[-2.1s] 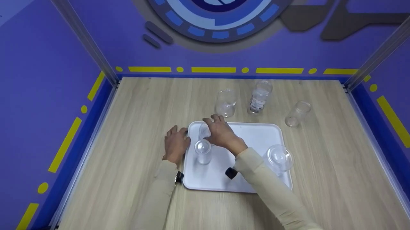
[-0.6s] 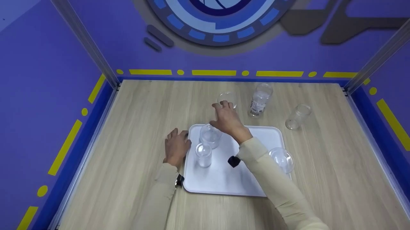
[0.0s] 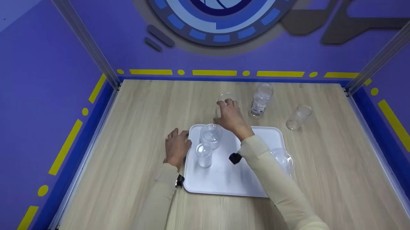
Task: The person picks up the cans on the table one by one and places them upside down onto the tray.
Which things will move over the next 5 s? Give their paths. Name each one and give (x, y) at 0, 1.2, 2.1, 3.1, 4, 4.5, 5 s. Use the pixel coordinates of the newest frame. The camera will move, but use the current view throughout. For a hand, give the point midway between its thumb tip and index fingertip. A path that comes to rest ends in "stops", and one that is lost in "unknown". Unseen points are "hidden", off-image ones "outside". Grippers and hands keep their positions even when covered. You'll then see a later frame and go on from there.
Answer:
right hand: (219, 113) (222, 108) (225, 108) (226, 104) stops

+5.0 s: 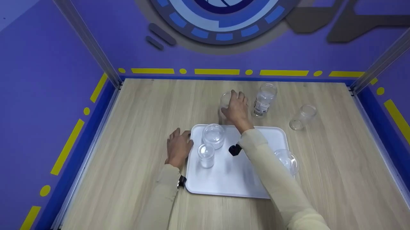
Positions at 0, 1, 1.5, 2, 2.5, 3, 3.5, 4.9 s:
right hand: (230, 102) (230, 102) (230, 102) (232, 101) (235, 100) (236, 101) (238, 105) (239, 104)

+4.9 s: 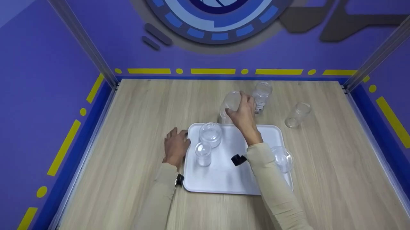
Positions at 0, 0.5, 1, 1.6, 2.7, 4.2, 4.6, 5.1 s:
right hand: (235, 103) (236, 103) (236, 103) (236, 104) (237, 104) (243, 110) (245, 112) (246, 113)

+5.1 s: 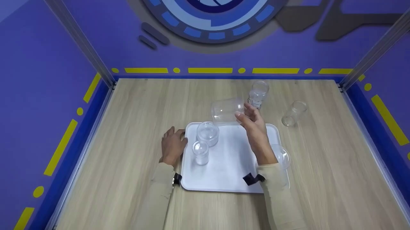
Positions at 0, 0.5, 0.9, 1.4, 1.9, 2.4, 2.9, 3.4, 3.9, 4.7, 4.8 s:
left hand: (188, 137) (187, 134) (186, 122) (201, 114) (215, 115) stops
right hand: (243, 111) (246, 114) (247, 115) (247, 115) (245, 117) (243, 118) (244, 118) (255, 116) (274, 115) (299, 122) (299, 124)

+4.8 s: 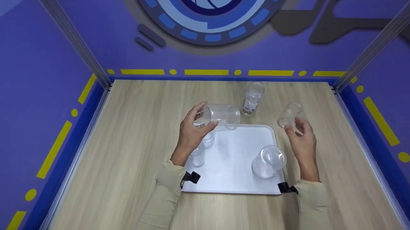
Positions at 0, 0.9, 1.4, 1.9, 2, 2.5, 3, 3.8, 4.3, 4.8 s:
clear plastic wide can: (222, 116) (222, 118) (222, 119) (222, 120) (222, 120) (223, 120) (224, 123) (228, 127) (229, 128) (230, 130)
left hand: (213, 115) (214, 116) (215, 116) (215, 117) (216, 117) (217, 118) (220, 119) (225, 123) (227, 124) (229, 126)
right hand: (294, 125) (287, 139) (282, 144) unknown

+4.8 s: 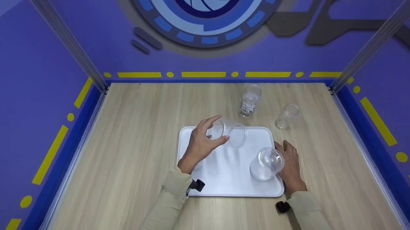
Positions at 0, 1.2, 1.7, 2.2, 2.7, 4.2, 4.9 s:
clear plastic wide can: (227, 132) (231, 138) (231, 139) (230, 140) (230, 141) (227, 138) (227, 137)
left hand: (226, 129) (233, 134) (235, 136) (235, 137) (235, 138) (237, 135) (237, 133)

